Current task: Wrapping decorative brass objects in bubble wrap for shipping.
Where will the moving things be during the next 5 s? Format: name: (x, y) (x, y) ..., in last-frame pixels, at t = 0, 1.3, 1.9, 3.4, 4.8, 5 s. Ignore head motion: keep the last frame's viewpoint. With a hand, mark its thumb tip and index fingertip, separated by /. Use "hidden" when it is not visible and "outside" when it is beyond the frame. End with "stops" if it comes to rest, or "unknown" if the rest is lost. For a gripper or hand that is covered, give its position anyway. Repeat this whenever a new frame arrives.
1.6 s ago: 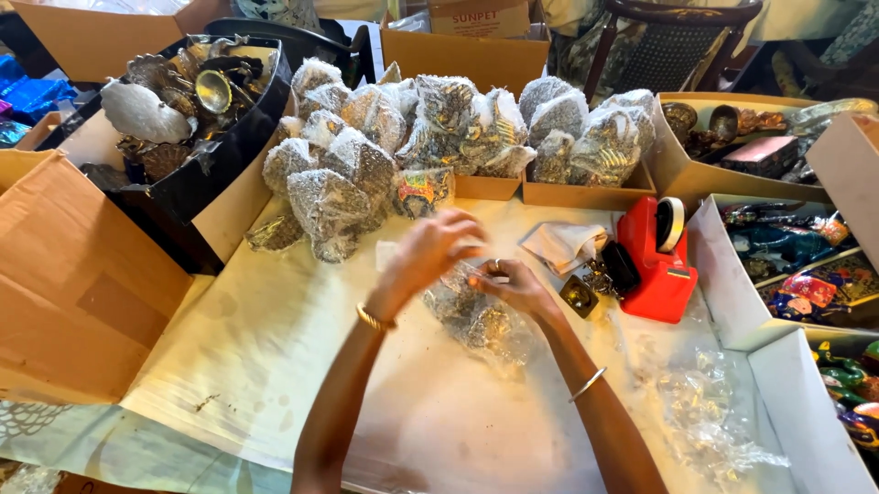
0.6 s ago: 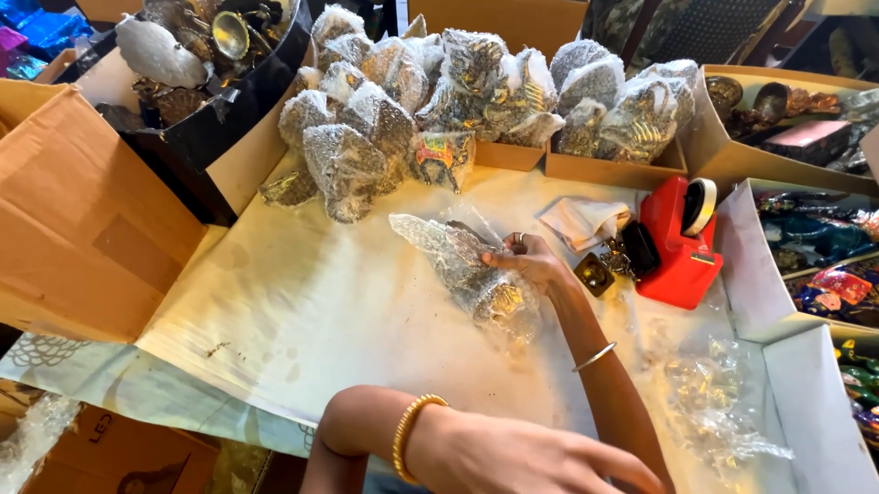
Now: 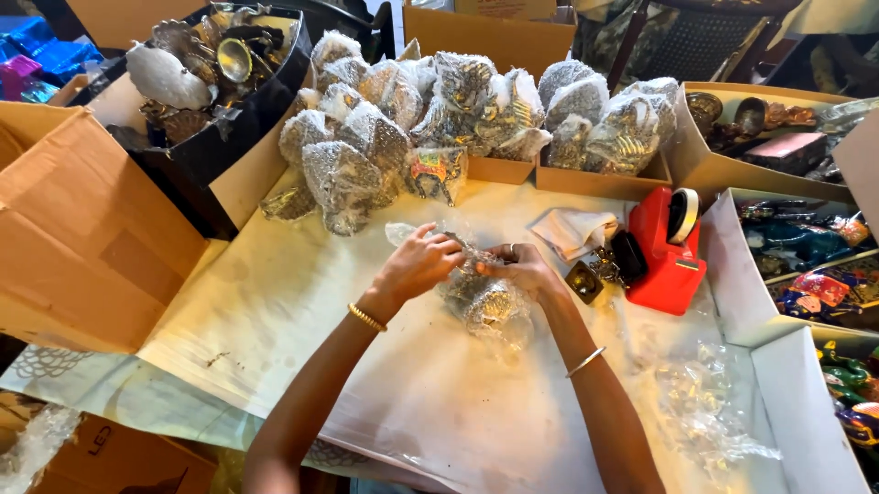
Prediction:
brass ornament: (481, 292) (476, 262) (492, 262) (496, 256) (491, 259) (490, 262)
bubble wrap sheet: (475, 285) (484, 267) (502, 265) stops
left hand: (448, 281)/(461, 261) (442, 248)/(426, 261) (458, 278)/(447, 273) (441, 267)/(433, 264) (466, 301)/(482, 280) (464, 309)/(473, 298)
right hand: (480, 269)/(478, 258) (497, 298)/(485, 289) (514, 294)/(504, 282) (499, 290)/(510, 287) (493, 309)/(500, 284) (502, 307)/(506, 296)

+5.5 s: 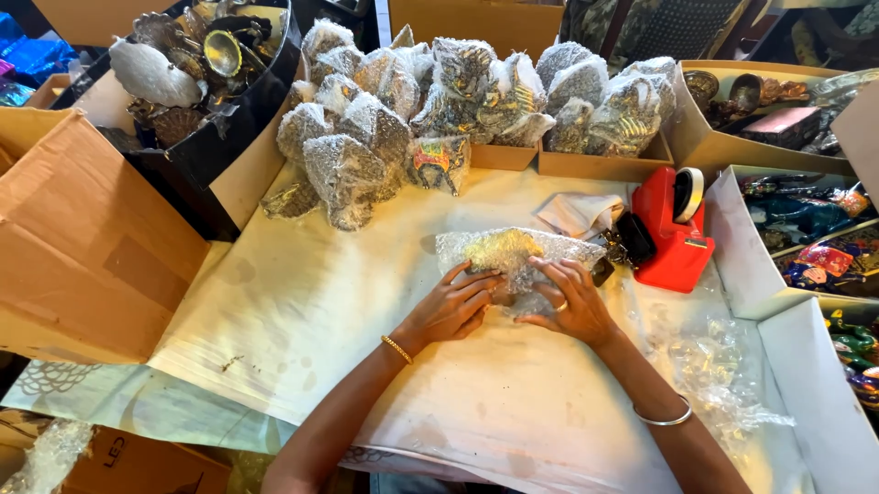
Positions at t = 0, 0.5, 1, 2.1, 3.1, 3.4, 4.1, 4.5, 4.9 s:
brass ornament: (504, 258) (504, 257) (505, 259) (510, 255) (491, 245) stops
strip of clear tape: hidden hidden hidden hidden hidden hidden (688, 227) (685, 240) (684, 258)
left hand: (482, 308)/(488, 299) (508, 323)/(497, 290) (496, 294)/(487, 294) (512, 287)/(498, 228) (495, 267)/(470, 227) stops
right hand: (519, 315)/(536, 284) (530, 287)/(535, 277) (527, 287)/(532, 261) (523, 277)/(526, 237) (731, 219)/(739, 228) (696, 217)/(706, 236) (700, 230)/(704, 237) (691, 248)/(681, 260) (684, 261)/(684, 264)

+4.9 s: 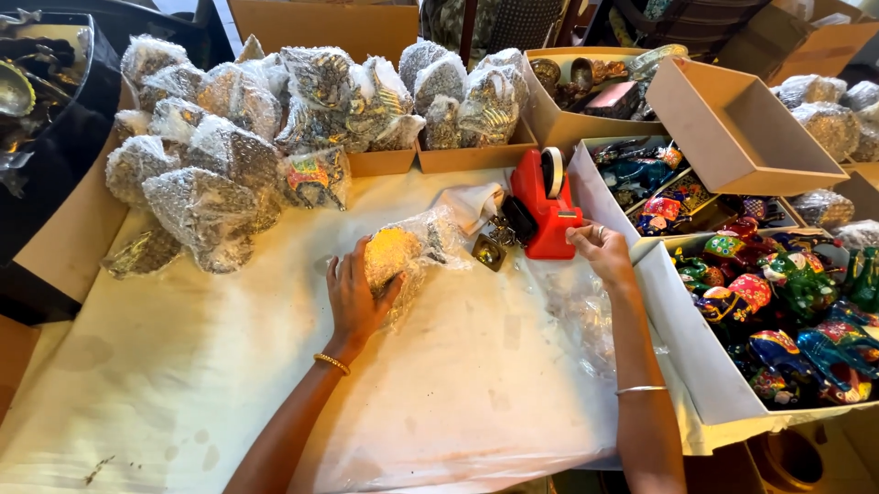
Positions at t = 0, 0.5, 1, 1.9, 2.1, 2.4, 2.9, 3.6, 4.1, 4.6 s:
brass ornament: (396, 254) (395, 253) (395, 252) (395, 252) (396, 251) (399, 249) (402, 249) (403, 245) (422, 240) (436, 240)
bubble wrap sheet: (409, 254) (409, 253) (409, 252) (402, 256) (402, 256) (403, 256) (412, 253) (413, 249) (425, 226) (430, 230)
left hand: (402, 275)/(366, 237) (401, 271)/(365, 235) (403, 272)/(368, 235) (409, 274)/(369, 232) (409, 274)/(370, 232) (410, 273)/(370, 231) (410, 272)/(374, 231) (393, 253)/(373, 237) (400, 253)/(385, 239) (411, 265)/(397, 247)
right hand: (570, 230)/(571, 233) (576, 228)/(578, 227) (417, 284)/(417, 276) (405, 254)/(429, 214) (405, 244)/(427, 205) (397, 247)/(425, 209) (432, 225)/(445, 195) (455, 253)/(453, 219) (455, 203)/(464, 182) (446, 221)/(463, 173)

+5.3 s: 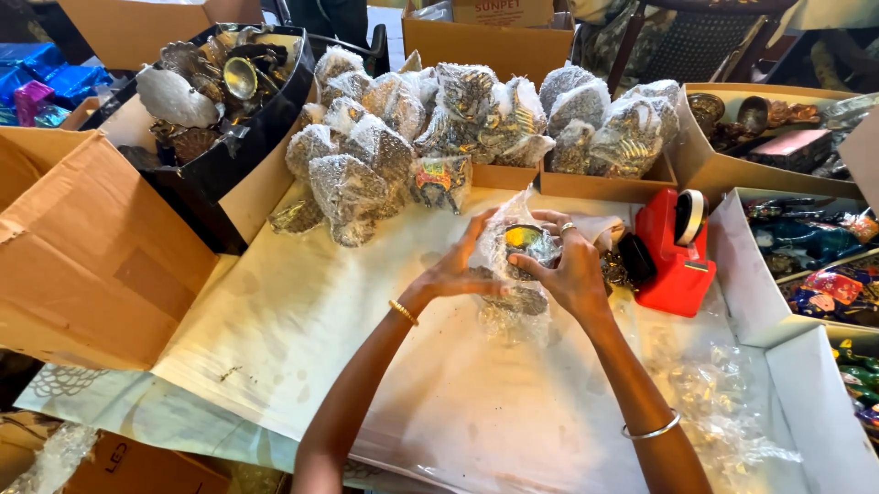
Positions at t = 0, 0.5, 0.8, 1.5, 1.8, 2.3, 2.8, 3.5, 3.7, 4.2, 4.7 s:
bubble wrap sheet: (514, 263) (508, 268) (510, 268) (505, 266) (507, 263) (505, 275) stops
left hand: (506, 289)/(496, 206) (508, 281)/(502, 198) (510, 281)/(506, 198) (504, 277)/(497, 194) (497, 262)/(493, 192) (490, 219)/(488, 209) (507, 234)/(506, 224) (507, 234)/(509, 224) (505, 232)/(510, 222) (489, 297)/(510, 248) (509, 270)/(500, 253)
right hand: (510, 259)/(539, 214) (540, 238)/(565, 211) (541, 245)/(556, 234) (540, 240)/(553, 224) (533, 247)/(540, 232) (520, 257)/(534, 240) (525, 262)/(537, 205) (520, 247)/(519, 237) (510, 253)/(515, 237) (520, 247)/(524, 231) (518, 251)/(522, 234)

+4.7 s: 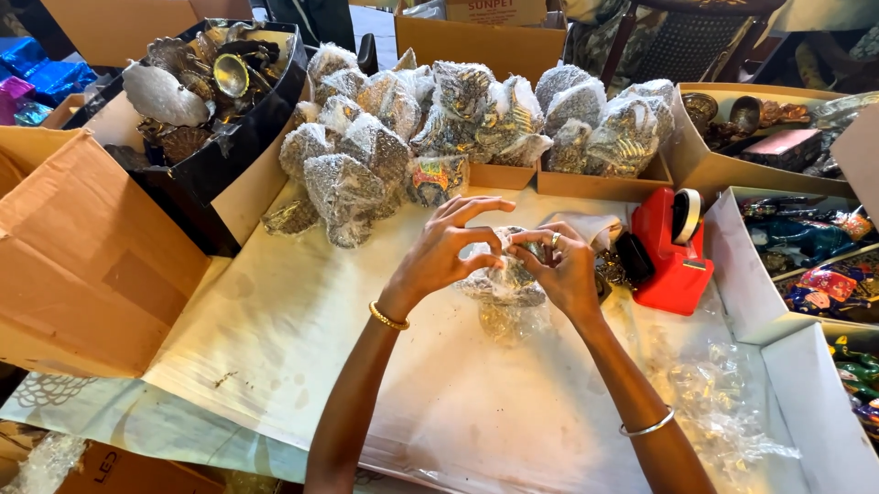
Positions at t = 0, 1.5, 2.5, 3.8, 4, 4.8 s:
strip of clear tape: hidden hidden hidden (685, 245) (685, 245) (679, 262)
left hand: (504, 271)/(495, 254) (498, 256)/(501, 227) (527, 280)/(523, 238) (504, 257)/(515, 241) (506, 258)/(514, 244) (491, 267)/(502, 251)
right hand: (513, 251)/(516, 234) (515, 262)/(530, 228) (527, 234)/(552, 224) (685, 244)/(689, 261) (690, 246)/(686, 255) (680, 268)/(685, 274)

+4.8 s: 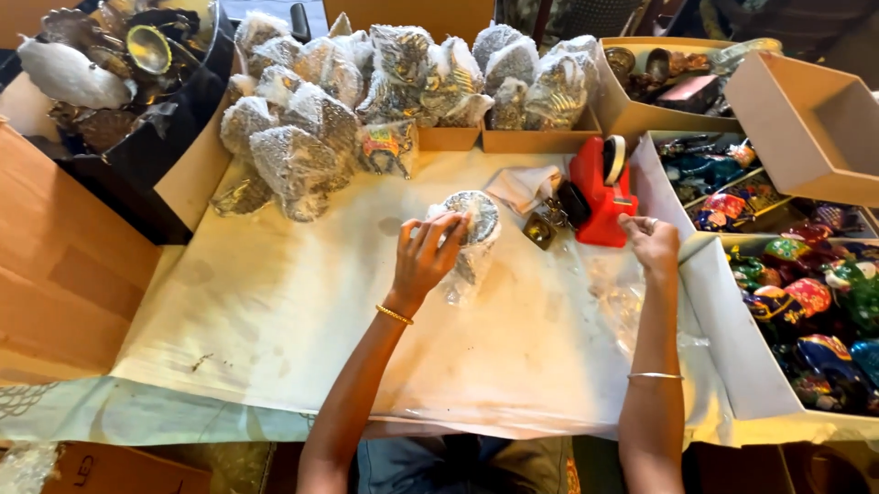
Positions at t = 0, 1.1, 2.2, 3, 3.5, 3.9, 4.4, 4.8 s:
brass ornament: (470, 233) (467, 234) (471, 233) (451, 225) (432, 214) (423, 210) (444, 202) (451, 223)
bubble wrap sheet: (467, 244) (465, 245) (467, 243) (453, 236) (429, 217) (414, 200) (441, 193) (442, 214)
strip of clear tape: (622, 210) (479, 223) hidden hidden hidden hidden hidden hidden
left hand: (457, 230)/(467, 213) (458, 236)/(468, 221) (465, 236)/(471, 218) (444, 225)/(461, 199) (393, 206)/(392, 188) (408, 234)/(409, 224) (427, 235)/(429, 229) (402, 231)/(402, 234)
right hand: (623, 216)/(628, 221) (482, 222)/(493, 226) (489, 227)/(525, 236) (472, 224)/(474, 218) (478, 213)/(487, 192) (466, 247)/(485, 166) (466, 227)/(484, 210) (486, 229)/(495, 219)

